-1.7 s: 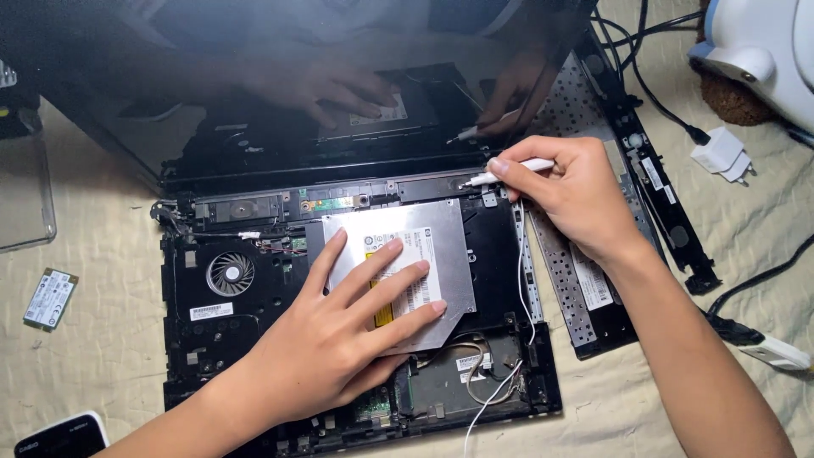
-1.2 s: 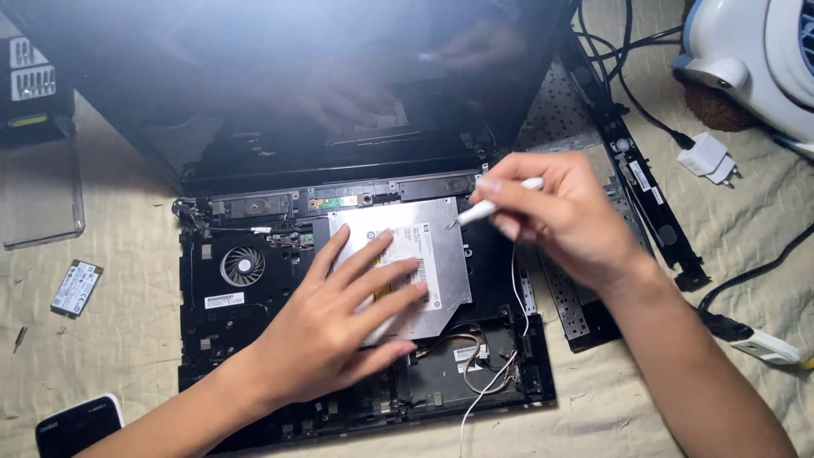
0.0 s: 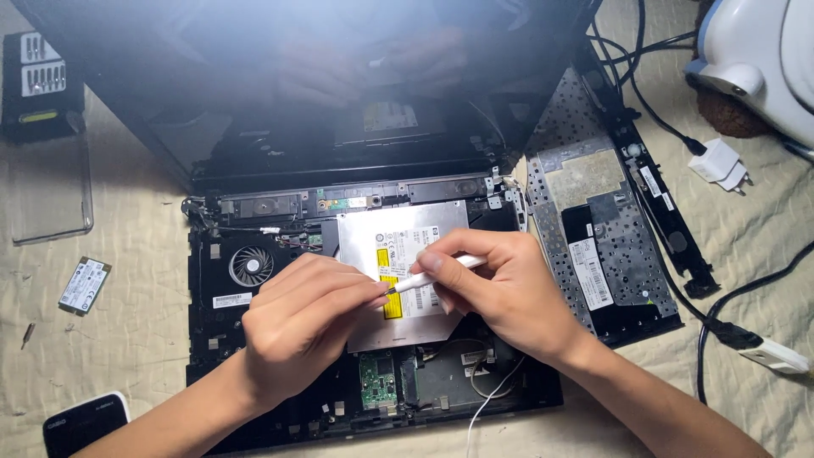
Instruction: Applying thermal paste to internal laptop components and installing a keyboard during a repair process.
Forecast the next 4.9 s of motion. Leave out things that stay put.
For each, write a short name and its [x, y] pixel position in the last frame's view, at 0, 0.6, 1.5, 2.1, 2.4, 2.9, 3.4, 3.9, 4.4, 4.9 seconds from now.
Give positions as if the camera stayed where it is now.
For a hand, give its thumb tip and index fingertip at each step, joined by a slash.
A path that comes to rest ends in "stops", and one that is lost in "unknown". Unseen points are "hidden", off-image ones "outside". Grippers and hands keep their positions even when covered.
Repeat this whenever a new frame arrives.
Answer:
white precision screwdriver: [435, 274] [430, 275] [437, 263] [422, 272] [415, 279] [422, 277] [418, 277] [421, 277] [417, 278] [461, 254]
left hand: [383, 308]/[380, 292] [374, 304]/[380, 291] [374, 290]/[380, 275] [369, 294]/[369, 279] [362, 303]/[367, 290] [363, 301]/[376, 290] [371, 309]/[374, 277] [368, 303]/[363, 296] [365, 303]/[357, 297] [375, 319]/[339, 248]
right hand: [426, 264]/[412, 278] [427, 261]/[409, 277] [442, 242]/[417, 261] [434, 250]/[398, 265] [421, 264]/[390, 276] [430, 261]/[400, 274] [426, 261]/[399, 273] [424, 264]/[405, 274] [421, 264]/[402, 275] [439, 259]/[434, 258]

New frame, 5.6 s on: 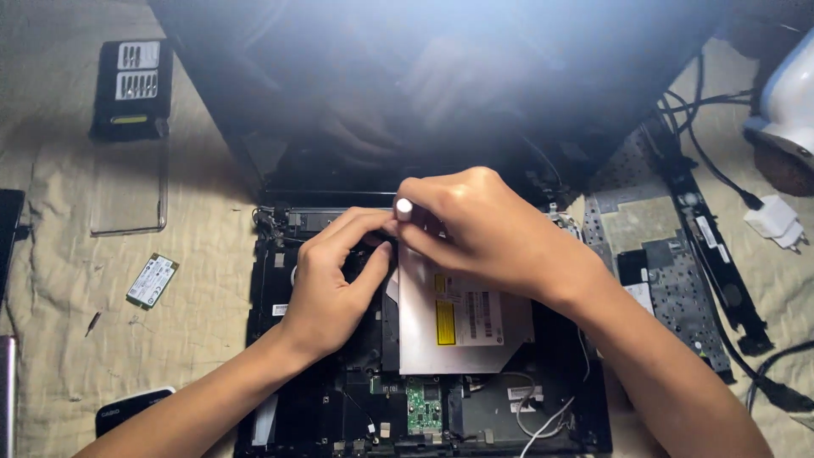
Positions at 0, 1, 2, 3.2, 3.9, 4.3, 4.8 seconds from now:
left hand: [387, 255]/[403, 222] [391, 261]/[402, 219] [397, 256]/[394, 219] [396, 263]/[388, 223] [406, 269]/[390, 219] [397, 267]/[389, 217] [396, 268]/[390, 217]
right hand: [409, 235]/[420, 229] [395, 225]/[406, 225] [399, 230]/[406, 230] [405, 235]/[411, 235] [403, 228]/[413, 229] stops

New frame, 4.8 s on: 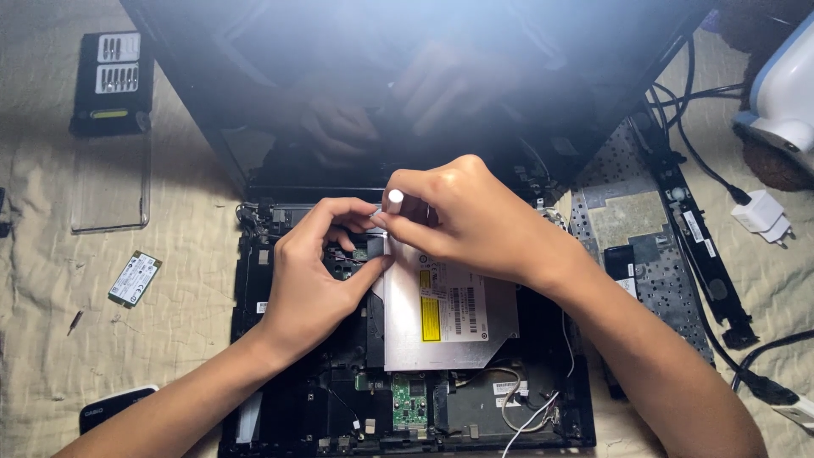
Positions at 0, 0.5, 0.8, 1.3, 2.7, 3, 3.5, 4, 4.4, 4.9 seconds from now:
white precision screwdriver: [393, 207] [398, 209] [385, 192] hidden hidden hidden hidden hidden hidden hidden
left hand: [383, 264]/[375, 212] [380, 255]/[382, 219] [372, 223]/[372, 198] [373, 229]/[381, 210] [379, 237]/[387, 219] [376, 235]/[393, 222] [375, 239]/[389, 222] [368, 241]/[380, 221] [377, 239]/[385, 224] [375, 240]/[385, 234]
right hand: [387, 220]/[398, 221] [379, 206]/[418, 216] [368, 180]/[412, 211] [389, 209]/[393, 199] [363, 217]/[399, 212] [400, 220]/[396, 214] [389, 234]/[384, 216] [353, 211]/[395, 212] [397, 221]/[385, 202] [399, 234]/[387, 220]

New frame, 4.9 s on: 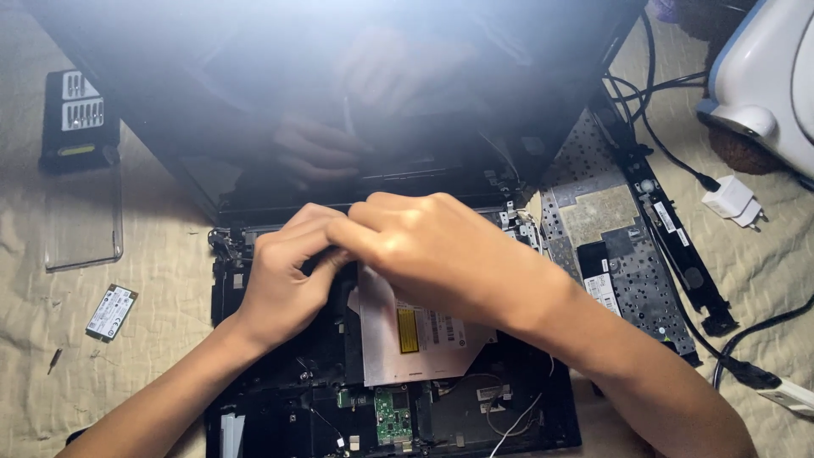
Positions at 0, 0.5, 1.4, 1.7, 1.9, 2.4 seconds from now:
left hand: [353, 257]/[361, 251] [365, 277]/[368, 230] [365, 283]/[368, 205] [355, 283]/[363, 201] [355, 283]/[361, 204] [373, 284]/[361, 205]
right hand: [373, 251]/[357, 239] [367, 266]/[354, 241] [374, 269]/[372, 252] [367, 258]/[369, 249] [366, 254]/[363, 245] [371, 250]/[353, 243]

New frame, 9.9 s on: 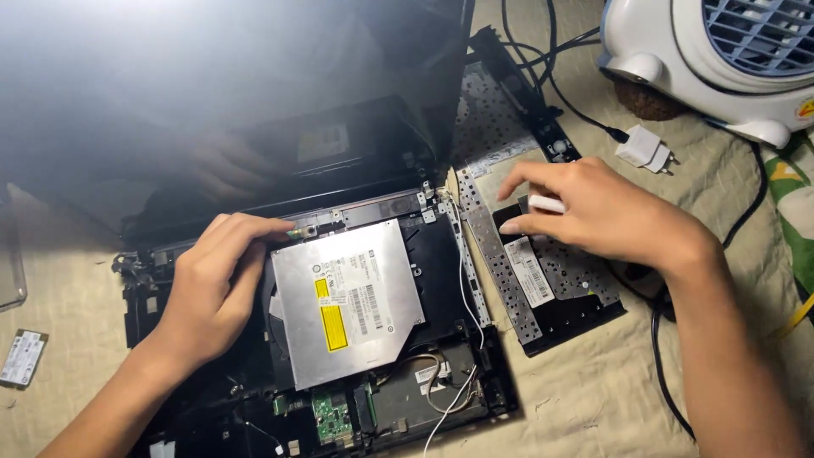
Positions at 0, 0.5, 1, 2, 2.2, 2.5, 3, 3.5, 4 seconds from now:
white precision screwdriver: [548, 204] [536, 196] [530, 189] [557, 192] [547, 201] [531, 215] [530, 211] [530, 207] [529, 203]
silver optical drive with yellow label: [345, 303] [345, 303] [345, 303] [345, 303] [345, 303] [345, 303] [347, 310] [285, 320] outside
laptop keyboard with metal backing: [521, 210] [521, 210] [521, 210] [521, 210] [521, 210] [521, 210] [526, 218] [527, 224] [545, 209]
left hand: [257, 255]/[290, 228] [267, 254]/[291, 229] [268, 256]/[291, 232] [292, 275]/[297, 242] [312, 303]/[302, 245] [351, 388]/[320, 258] [339, 384]/[324, 273] [285, 416]/[238, 291] [49, 433]/outside
right hand: [513, 224]/[510, 196] [507, 211]/[504, 206] [493, 197]/[490, 184] [534, 203]/[549, 182] [509, 199]/[524, 185] [503, 232]/[535, 201] [484, 273]/[512, 208] [495, 258]/[506, 212] [549, 219]/[539, 189]

